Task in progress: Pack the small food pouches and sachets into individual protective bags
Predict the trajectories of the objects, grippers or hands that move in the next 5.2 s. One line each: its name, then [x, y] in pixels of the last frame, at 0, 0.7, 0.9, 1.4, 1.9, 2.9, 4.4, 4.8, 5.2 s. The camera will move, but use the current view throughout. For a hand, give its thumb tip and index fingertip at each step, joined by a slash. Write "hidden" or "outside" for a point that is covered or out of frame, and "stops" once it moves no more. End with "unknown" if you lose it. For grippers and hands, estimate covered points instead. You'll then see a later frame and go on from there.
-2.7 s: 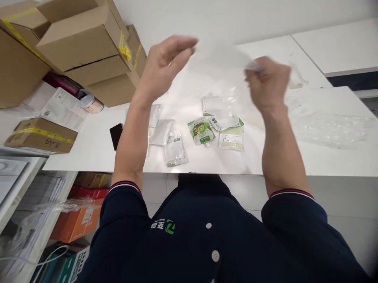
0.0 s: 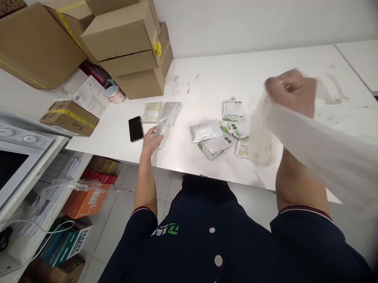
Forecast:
green-label foil sachet: [152, 112] [152, 112] [151, 111] [165, 102] [198, 105] [198, 111] stops
green-label foil sachet: [162, 130] [202, 132] [203, 137] stops
silver foil sachet: [171, 112] [171, 112] [171, 112] hidden hidden hidden [183, 126] [210, 117] [210, 119]
clear plastic bag: [322, 153] [262, 148] [288, 107] [276, 106] hidden hidden hidden hidden hidden
clear plastic bag: [262, 134] [250, 136] [281, 107] [276, 106] hidden hidden hidden hidden hidden
clear plastic bag: [162, 130] [225, 115] [278, 60] [273, 102] hidden hidden hidden hidden hidden
clear plastic bag: [152, 112] [152, 112] [151, 111] [173, 102] [198, 95] [180, 100] [279, 103] hidden hidden
clear plastic bag: [171, 112] [171, 112] [171, 112] hidden hidden hidden [279, 101] [269, 88] [191, 130]
left hand: [164, 136]/[157, 127] [169, 130]/[167, 123] [163, 122]/[166, 116] [168, 89]/[168, 93] [187, 65]/[188, 70] [166, 103]/[164, 107] [187, 131]/[183, 124] [214, 121]/[214, 114] [175, 132]/[164, 120]
right hand: [234, 109]/[235, 109] [244, 82]/[240, 89] [349, 20]/[322, 34] [268, 69]/[275, 61] [211, 76]/[210, 80] [208, 94]/[214, 86] [317, 92]/[316, 91] [316, 68]/[304, 71] [208, 117]/[207, 118]

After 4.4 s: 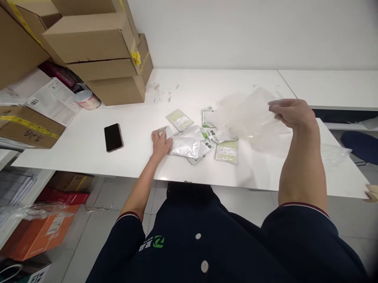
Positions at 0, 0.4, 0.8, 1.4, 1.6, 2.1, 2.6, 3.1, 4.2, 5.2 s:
green-label foil sachet: [185, 146] [185, 146] [185, 146] [185, 146] [185, 146] [182, 146] [165, 161] [165, 165] [157, 148] [155, 162]
silver foil sachet: [165, 134] [191, 125] [191, 127] [190, 131] stops
clear plastic bag: [245, 112] [236, 101] [173, 138] [160, 146] [159, 147] [159, 147] [159, 147] [156, 148] [156, 140] [155, 155]
left hand: [170, 139]/[166, 132] [195, 128]/[194, 122] [157, 140]/[145, 128] [149, 149]/[150, 144] [157, 181]/[155, 166] [164, 184]/[162, 172] [153, 181]/[154, 180] [154, 183]/[156, 177] [142, 144]/[140, 143] [147, 174]/[147, 164]
right hand: [269, 106]/[269, 105] [266, 88]/[259, 90] [189, 125]/[188, 126] [179, 151]/[181, 139] [208, 160]/[201, 146] [198, 144]/[191, 139] [172, 154]/[169, 152] [169, 157]/[167, 155] [169, 143]/[170, 147] [171, 158]/[164, 158]

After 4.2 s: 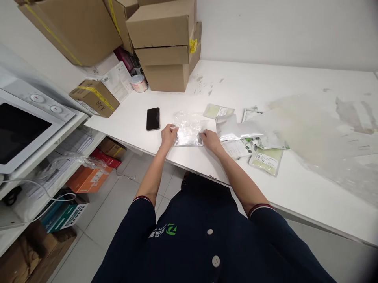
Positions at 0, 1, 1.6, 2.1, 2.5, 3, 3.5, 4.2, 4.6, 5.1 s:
green-label foil sachet: [189, 136] [186, 147] [181, 102] [185, 142] [183, 139] [184, 142] [182, 146] [187, 141] [185, 140] [180, 138]
clear plastic bag: [190, 128] [188, 141] [182, 104] [186, 139] [183, 139] [184, 142] [182, 146] [187, 141] [184, 140] [180, 138]
left hand: [177, 129]/[175, 128] [176, 156]/[178, 148] [165, 106]/[164, 113] [173, 149]/[174, 152] [173, 140]/[171, 142] [175, 144]/[173, 137] [187, 130]/[187, 131] [185, 126]/[186, 122] [183, 127]/[182, 123] [179, 122]/[176, 124]
right hand: [202, 133]/[201, 138] [203, 148]/[195, 146] [193, 99]/[195, 101] [200, 140]/[199, 144] [197, 131]/[197, 135] [197, 132]/[202, 132] [189, 128]/[192, 131] [195, 128]/[194, 122] [193, 129]/[192, 124] [188, 124]/[187, 124]

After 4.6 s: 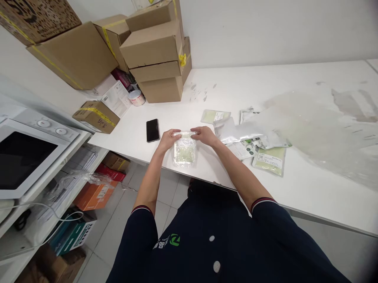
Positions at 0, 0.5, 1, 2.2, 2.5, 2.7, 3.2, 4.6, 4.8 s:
green-label foil sachet: [185, 149] [181, 147] [176, 135] [173, 130] stops
green-label foil sachet: [248, 130] [248, 130] [248, 130] [248, 130] [248, 130] [248, 130] hidden [242, 130] [234, 136]
clear plastic bag: [185, 149] [181, 147] [176, 135] [173, 130] stops
clear plastic bag: hidden hidden hidden [291, 115] [322, 94] [310, 89] [238, 110] [193, 134] [200, 138]
left hand: [182, 136]/[181, 132] [178, 131]/[175, 134] [184, 130]/[184, 124] [191, 121]/[191, 116] [203, 129]/[203, 125] [209, 128]/[210, 125] [213, 133]/[194, 119] [185, 155]/[189, 150] [195, 163]/[203, 161]
right hand: [192, 137]/[190, 132] [187, 132]/[186, 132] [183, 124]/[183, 123] [283, 97]/[296, 98] [341, 66]/[334, 73] [357, 31]/[343, 52] [259, 67]/[262, 83] [224, 133]/[222, 132] unknown

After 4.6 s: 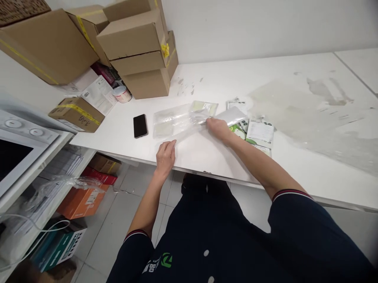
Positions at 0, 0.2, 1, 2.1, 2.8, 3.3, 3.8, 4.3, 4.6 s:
green-label foil sachet: [227, 118] [221, 124] [189, 152] [185, 142] [187, 161] [189, 144] [188, 151] [194, 150] [194, 150]
clear plastic bag: [180, 126] [188, 129] [189, 139] [184, 133] [188, 150] [189, 143] [191, 147] [195, 145] [195, 144]
left hand: [173, 147]/[177, 141] [184, 155]/[192, 152] [176, 169]/[177, 164] [171, 135]/[170, 132] [178, 170]/[180, 155] [178, 148]/[174, 145] [182, 142]/[178, 143] [194, 140]/[185, 142] [194, 140]/[187, 125]

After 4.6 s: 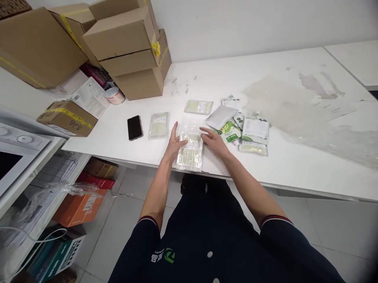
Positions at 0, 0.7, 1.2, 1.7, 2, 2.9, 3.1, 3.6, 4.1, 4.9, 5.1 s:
green-label foil sachet: [190, 150] [188, 154] [177, 137] [170, 124] [170, 124] [169, 128] stops
silver foil sachet: [221, 117] [221, 117] [221, 117] [221, 117] [221, 117] [221, 117] [221, 117] [221, 117] [221, 117] [188, 138] [184, 156]
clear plastic bag: [190, 145] [188, 154] [177, 137] [170, 124] [170, 124] [169, 128] stops
clear plastic bag: hidden hidden hidden [271, 95] [269, 94] [202, 142] [201, 148] [194, 146] [198, 145] [185, 143] [185, 143]
left hand: [190, 140]/[182, 126] [184, 137]/[182, 135] [189, 146]/[185, 136] [179, 135]/[179, 127] [181, 135]/[179, 129] [195, 145]/[192, 134] [168, 140]/[162, 131] [171, 126]/[170, 128] [179, 123]/[177, 118] [174, 173]/[174, 169] [173, 173]/[175, 172]
right hand: [200, 135]/[199, 129] [194, 138]/[197, 140] [184, 124]/[186, 122] [225, 110]/[224, 112] [269, 109]/[273, 105] [218, 104]/[216, 118] [226, 113]/[226, 125] [223, 150]/[226, 144] [224, 138]/[227, 133] [206, 137]/[198, 130] [197, 158]/[187, 152]

